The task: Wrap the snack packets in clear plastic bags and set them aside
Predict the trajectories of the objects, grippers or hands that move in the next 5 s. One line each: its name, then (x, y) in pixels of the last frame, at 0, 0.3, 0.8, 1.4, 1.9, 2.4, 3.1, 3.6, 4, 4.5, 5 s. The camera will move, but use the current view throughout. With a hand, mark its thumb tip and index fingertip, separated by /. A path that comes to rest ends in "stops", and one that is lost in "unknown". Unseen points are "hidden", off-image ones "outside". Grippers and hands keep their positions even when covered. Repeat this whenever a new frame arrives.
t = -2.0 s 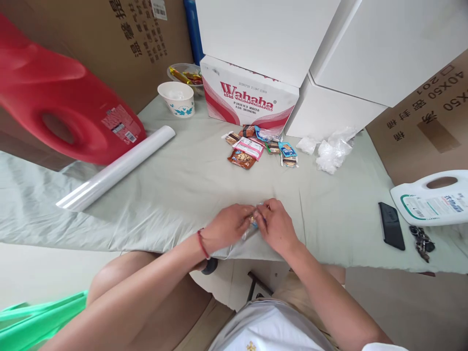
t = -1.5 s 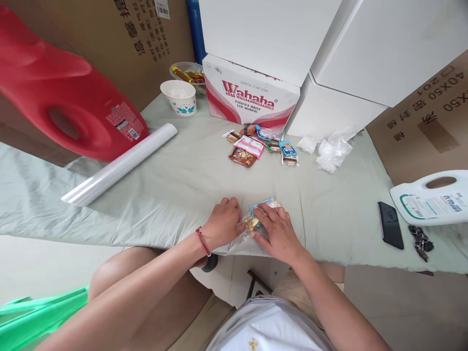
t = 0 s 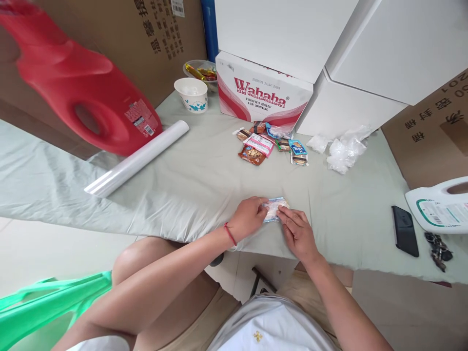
blue snack packet in clear plastic: (275, 209) (276, 208) (273, 212) (271, 211) (270, 209) (286, 200) (279, 208) (282, 210) (292, 204) (290, 206) (288, 208)
white paper bowl with blue pattern: (192, 95) (192, 95) (192, 95) (192, 95) (192, 95) (193, 90) (200, 104) (221, 124) (282, 181) (303, 183) (295, 188)
crumpled clear plastic bag: hidden hidden hidden hidden hidden hidden hidden hidden (256, 209) (273, 218) (264, 213)
small wad of clear plastic: hidden hidden hidden hidden hidden hidden hidden hidden hidden (284, 192) (331, 144)
left hand: (265, 207)/(269, 204) (271, 210)/(273, 206) (275, 219)/(275, 200) (271, 216)/(273, 206) (256, 207)/(258, 198) (207, 113)/(203, 97) (197, 113)/(176, 88) (216, 128)/(211, 131) (264, 180)/(265, 184) (280, 194)/(279, 180) (272, 185)/(273, 178)
right hand: (284, 223)/(273, 210) (286, 223)/(275, 212) (280, 213)/(270, 209) (276, 211)/(268, 201) (278, 212)/(274, 201) (292, 202)/(290, 190) (290, 208)/(286, 201) (292, 209)/(289, 200) (305, 205)/(300, 195) (290, 196)/(286, 189) (330, 145)/(341, 134)

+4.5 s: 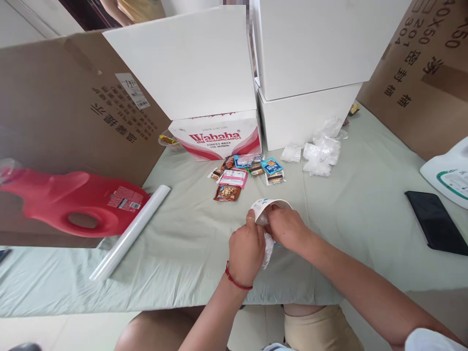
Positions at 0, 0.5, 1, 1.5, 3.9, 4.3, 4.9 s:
white paper bowl with blue pattern: (269, 211) (260, 220) (317, 218) (397, 209) (350, 107) stops
clear plastic bowl: (169, 140) (169, 140) (169, 140) (169, 140) (176, 171) (244, 150) (291, 233)
bunch of yellow and assorted snack packets: (168, 140) (168, 140) (168, 140) (168, 140) (188, 168) (253, 157) (256, 165)
crumpled clear plastic bag: (267, 250) (253, 248) (273, 255) (291, 160) (291, 160) (291, 160) hidden
small wad of clear plastic: (263, 220) (299, 151) (298, 159) (298, 159) hidden hidden hidden
left hand: (254, 228)/(254, 210) (239, 223)/(245, 211) (284, 215)/(282, 216) (286, 171)/(278, 163) (175, 194)/(175, 192) (240, 163)/(233, 168) (280, 223)/(281, 225)
right hand: (269, 224)/(265, 217) (298, 154)/(306, 138) (331, 240)/(319, 240) (390, 237)/(385, 234) (327, 258)/(323, 252) (328, 257)/(322, 250) (343, 247)/(331, 225)

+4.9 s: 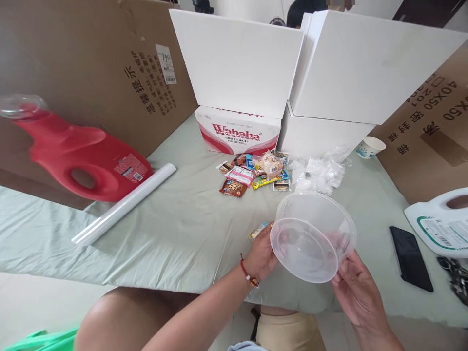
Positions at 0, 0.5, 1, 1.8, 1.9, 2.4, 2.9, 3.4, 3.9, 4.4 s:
blue snack packet in clear plastic: (261, 231) (261, 231) (261, 231) (261, 231) (271, 237) (272, 234) (268, 252) (261, 259) (264, 271) hidden
clear plastic bowl: (312, 237) (379, 214) (374, 150) (353, 150) stops
left hand: (288, 228)/(286, 230) (229, 251)/(234, 250) (225, 259)/(230, 256) (223, 245)/(235, 242) (238, 249)/(254, 243) (249, 251)/(266, 235) (263, 261)/(267, 253) (257, 255)/(257, 242) (262, 262)/(260, 255) (256, 243)/(253, 241)
right hand: (343, 261)/(331, 240) (392, 224)/(390, 221) (365, 154)/(370, 153) (306, 246)/(301, 243) (294, 251)/(286, 242) (278, 247)/(265, 237) (264, 262)/(260, 247) (261, 258)/(260, 248) (268, 262)/(266, 260) unknown

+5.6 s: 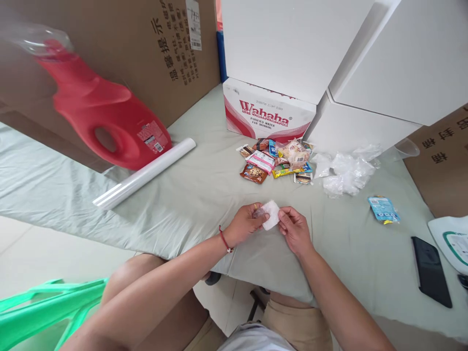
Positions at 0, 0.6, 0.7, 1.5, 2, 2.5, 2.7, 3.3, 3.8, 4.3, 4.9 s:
thin clear plastic bag: (268, 214) (278, 207) (269, 211) (271, 215) (269, 220) (272, 218) (271, 217) (263, 227) (263, 230) (269, 213) (277, 218)
left hand: (276, 216)/(269, 214) (265, 202)/(259, 210) (271, 208)/(265, 217) (265, 204)/(263, 216) (271, 212)/(261, 219) (267, 204)/(260, 216) (268, 207)/(260, 213) (269, 204)/(264, 218) (272, 213)/(264, 219) (257, 196)/(251, 204) (268, 212)/(264, 211)
right hand: (281, 211)/(278, 216) (283, 214)/(280, 213) (280, 218)/(276, 217) (288, 209)/(287, 209) (285, 211)/(285, 206) (290, 209)/(289, 206) (291, 207)/(291, 207) (282, 216)/(276, 214) (282, 219)/(276, 217) (304, 204)/(297, 196) (288, 209)/(287, 211)

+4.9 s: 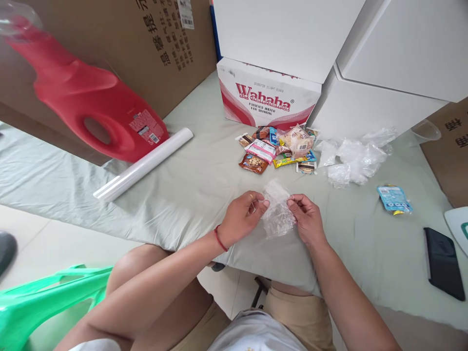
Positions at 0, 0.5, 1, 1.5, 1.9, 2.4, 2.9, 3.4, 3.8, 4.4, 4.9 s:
thin clear plastic bag: (278, 210) (278, 200) (268, 193) (261, 188) (264, 189) (273, 193) (264, 192) (267, 192) (271, 193) (299, 227) (306, 258)
left hand: (268, 203)/(263, 203) (260, 193)/(253, 194) (238, 178)/(231, 179) (228, 171)/(223, 173) (238, 178)/(232, 182) (250, 183)/(241, 187) (224, 169)/(220, 175) (241, 178)/(229, 166) (259, 196)/(258, 181) (258, 261)/(269, 269) (254, 277)/(267, 291)
right hand: (289, 200)/(288, 202) (299, 195)/(298, 198) (287, 206)/(287, 195) (287, 207)/(288, 193) (287, 203)/(285, 188) (289, 202)/(295, 190) (305, 200)/(309, 188) (303, 199)/(303, 197) (299, 198)/(299, 197) (345, 230)/(343, 229) (307, 225)/(308, 212)

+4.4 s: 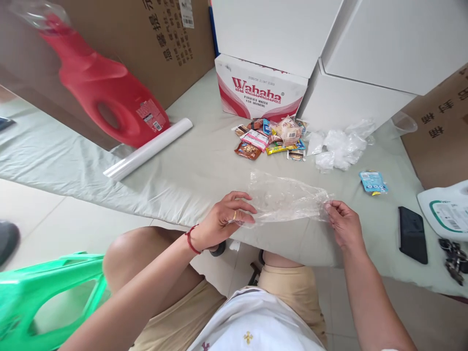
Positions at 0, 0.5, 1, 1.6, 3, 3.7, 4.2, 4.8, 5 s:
thin clear plastic bag: (285, 200) (291, 227) (289, 212) (301, 193) (299, 216) (293, 215) (289, 214) (285, 223) (285, 223)
left hand: (248, 223)/(257, 228) (245, 243)/(256, 252) (238, 211)/(237, 217) (254, 195)/(246, 201) (280, 201)/(286, 199) (275, 205)/(277, 190) (271, 206)/(272, 188) (255, 213)/(259, 203) (249, 204)/(255, 197)
right hand: (325, 205)/(326, 205) (293, 200)/(295, 191) (306, 176)/(308, 179) (304, 216)/(295, 203) (252, 235)/(248, 216) (291, 223)/(284, 205) (309, 191)/(309, 180) (300, 219)/(293, 202) (303, 238)/(296, 222)

